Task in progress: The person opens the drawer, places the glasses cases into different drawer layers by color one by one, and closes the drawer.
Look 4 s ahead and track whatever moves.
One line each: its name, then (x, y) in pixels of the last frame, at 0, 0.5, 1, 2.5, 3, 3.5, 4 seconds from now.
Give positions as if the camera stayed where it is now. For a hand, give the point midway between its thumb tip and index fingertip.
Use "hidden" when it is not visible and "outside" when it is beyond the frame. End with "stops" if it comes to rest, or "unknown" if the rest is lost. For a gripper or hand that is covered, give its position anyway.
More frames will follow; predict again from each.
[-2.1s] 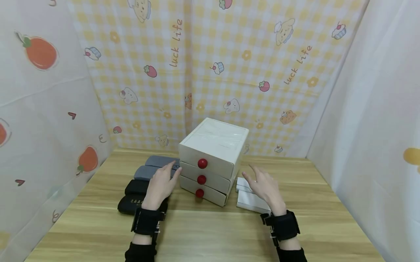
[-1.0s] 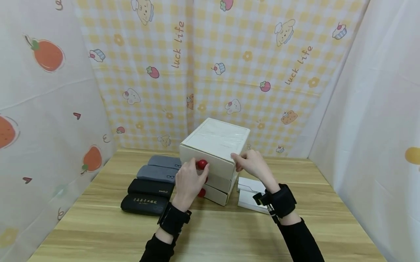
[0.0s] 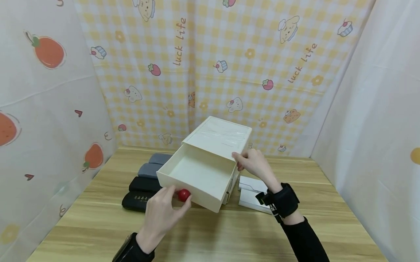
rounded black glasses case: (140, 202) (140, 202) (148, 202) (131, 160) (165, 149) (198, 172) (207, 168)
left hand: (181, 199) (178, 208) (155, 208) (130, 162) (164, 152) (197, 175) (202, 170)

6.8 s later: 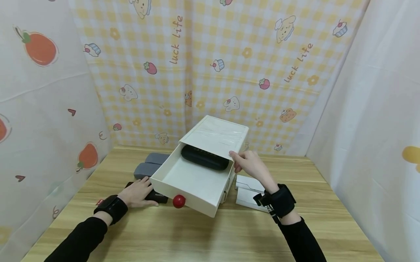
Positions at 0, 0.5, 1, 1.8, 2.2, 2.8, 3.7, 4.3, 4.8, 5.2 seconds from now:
rectangular black glasses case: (148, 192) (145, 184) (138, 156) (175, 150) (194, 165) (197, 176) (195, 174) stops
left hand: (156, 194) (153, 186) (143, 157) (183, 153) (202, 170) (202, 181) (181, 175) (176, 203) (178, 201) (179, 197)

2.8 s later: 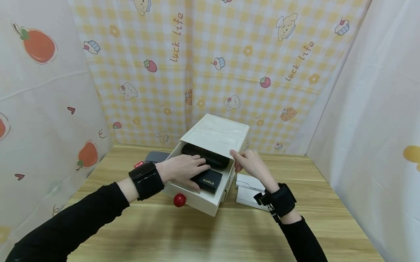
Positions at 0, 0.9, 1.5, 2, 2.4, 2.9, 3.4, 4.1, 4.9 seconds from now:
cream drawer with red knob: (183, 196) (183, 196) (183, 196) (184, 196) (185, 193) (188, 188) (191, 183) (197, 172) (204, 162)
left hand: (203, 180) (182, 174) (176, 202) (179, 200) (180, 197) (184, 191) (187, 186) (193, 176) (201, 164)

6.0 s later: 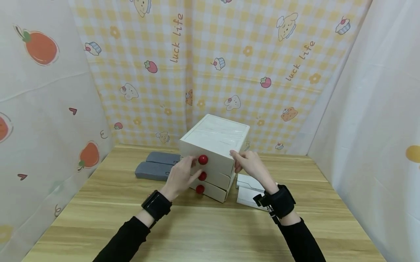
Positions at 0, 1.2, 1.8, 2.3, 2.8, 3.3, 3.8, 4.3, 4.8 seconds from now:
cream drawer with red knob: (206, 175) (205, 174) (201, 177) (196, 184) (189, 194) (184, 206) (181, 213) stops
left hand: (197, 167) (201, 177) (199, 180) (193, 187) (184, 198) (179, 211) (179, 218) (172, 217) (150, 172)

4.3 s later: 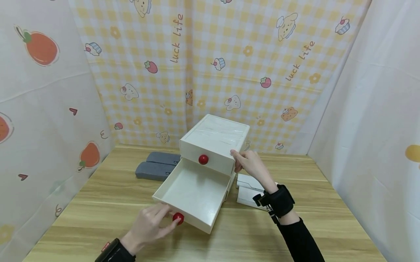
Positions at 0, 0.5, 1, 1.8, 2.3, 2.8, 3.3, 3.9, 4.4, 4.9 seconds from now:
gray glasses case: (156, 171) (156, 171) (157, 171) (154, 173) (154, 174) (150, 164) (163, 159) (192, 176) (195, 179) (196, 179)
left hand: (173, 217) (150, 172) (162, 173) (162, 176) (163, 176) (157, 162) (169, 162) (202, 185) (203, 185) (206, 189)

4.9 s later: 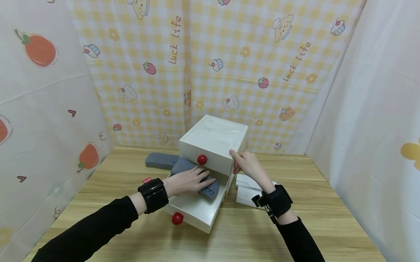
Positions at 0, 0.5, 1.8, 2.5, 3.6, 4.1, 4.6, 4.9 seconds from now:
left hand: (205, 189) (204, 184) (167, 158) (170, 163) (168, 166) (164, 167) (155, 161) (158, 158)

